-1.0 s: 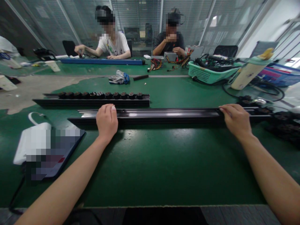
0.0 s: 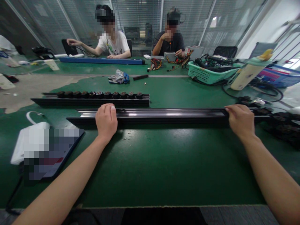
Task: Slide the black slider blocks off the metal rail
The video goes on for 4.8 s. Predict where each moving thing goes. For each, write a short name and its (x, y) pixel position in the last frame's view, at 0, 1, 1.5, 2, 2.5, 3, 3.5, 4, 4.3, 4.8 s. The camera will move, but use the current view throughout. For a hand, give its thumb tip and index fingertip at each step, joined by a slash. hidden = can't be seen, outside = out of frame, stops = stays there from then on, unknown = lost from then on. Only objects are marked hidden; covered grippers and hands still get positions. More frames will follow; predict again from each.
black slider block: (231, 111) (238, 112) (237, 112) (237, 113) (238, 113) (238, 112) (239, 112) (240, 112) (241, 113) (243, 113)
right hand: (227, 110)/(222, 109) (228, 109)/(236, 110) (227, 111)/(238, 112) (227, 112)/(239, 113) (228, 112)/(238, 113) (230, 112)/(240, 114) (231, 112)/(242, 115) (232, 112)/(244, 115) (233, 112)/(245, 116) (235, 112)/(247, 116)

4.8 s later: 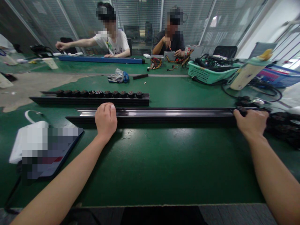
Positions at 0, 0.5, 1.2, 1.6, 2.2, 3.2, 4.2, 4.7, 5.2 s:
black slider block: (243, 112) (244, 112) (247, 113) (247, 112) (251, 113) hidden (253, 112) (257, 113) (259, 113)

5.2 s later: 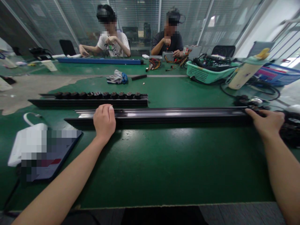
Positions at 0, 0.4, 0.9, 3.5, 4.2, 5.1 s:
left hand: (111, 108)/(115, 108) (111, 108)/(115, 108) (110, 108)/(114, 108) (109, 108)/(113, 108) (108, 108)/(113, 108) (89, 110)/(97, 103)

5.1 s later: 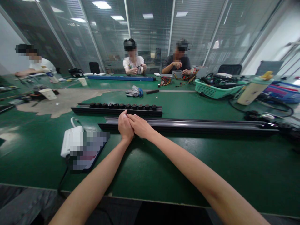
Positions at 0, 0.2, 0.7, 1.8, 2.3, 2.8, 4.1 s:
black slider block: hidden hidden (132, 120) (132, 120) (133, 120) (134, 120) (140, 121)
left hand: (123, 116)/(128, 111) (123, 116)/(128, 112) (124, 117)/(130, 114) (124, 116)/(132, 115) stops
right hand: (132, 124)/(123, 119) (129, 122)/(123, 121) (128, 122)/(123, 121) (132, 121)/(128, 123) (135, 121)/(132, 124) (136, 121)/(134, 125) (140, 122)/(137, 124)

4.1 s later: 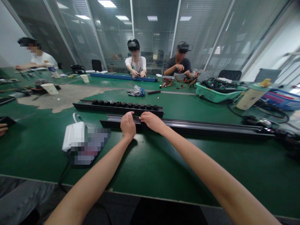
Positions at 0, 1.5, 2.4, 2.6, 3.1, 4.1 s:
black slider block: (141, 119) (147, 120) (150, 120) (152, 120) (154, 120) (161, 121)
right hand: (142, 120)/(139, 123) (147, 120)/(144, 123) (150, 121)/(148, 123) (152, 121)/(149, 122) (154, 121)/(152, 123) (161, 121)/(157, 123)

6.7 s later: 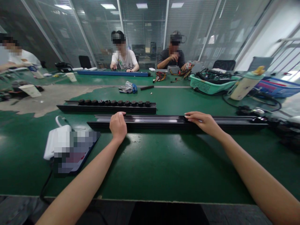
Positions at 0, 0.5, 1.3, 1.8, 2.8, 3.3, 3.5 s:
black slider block: (187, 118) (189, 118) (194, 117) (195, 117) (200, 117) stops
right hand: (189, 119)/(185, 120) (189, 119)/(187, 120) (192, 118)/(191, 119) (189, 117)/(191, 115) (193, 117)/(199, 118) (195, 116)/(199, 117) (196, 116)/(200, 117)

